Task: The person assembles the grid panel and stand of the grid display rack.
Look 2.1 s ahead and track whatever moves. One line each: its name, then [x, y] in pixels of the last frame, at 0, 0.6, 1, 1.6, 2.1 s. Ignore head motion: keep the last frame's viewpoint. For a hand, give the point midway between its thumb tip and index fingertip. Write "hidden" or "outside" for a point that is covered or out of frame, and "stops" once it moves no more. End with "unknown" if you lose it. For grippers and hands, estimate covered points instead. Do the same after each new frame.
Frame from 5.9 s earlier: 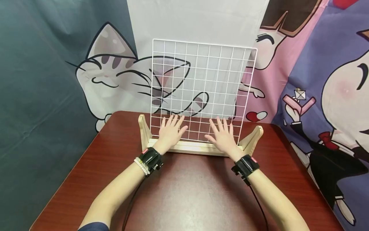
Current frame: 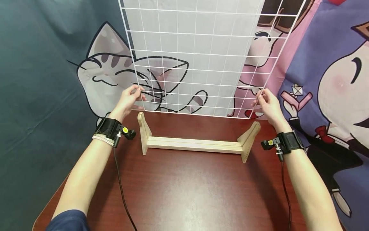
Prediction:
right hand: [258, 96] [263, 95] [264, 95] [267, 95] [264, 98]

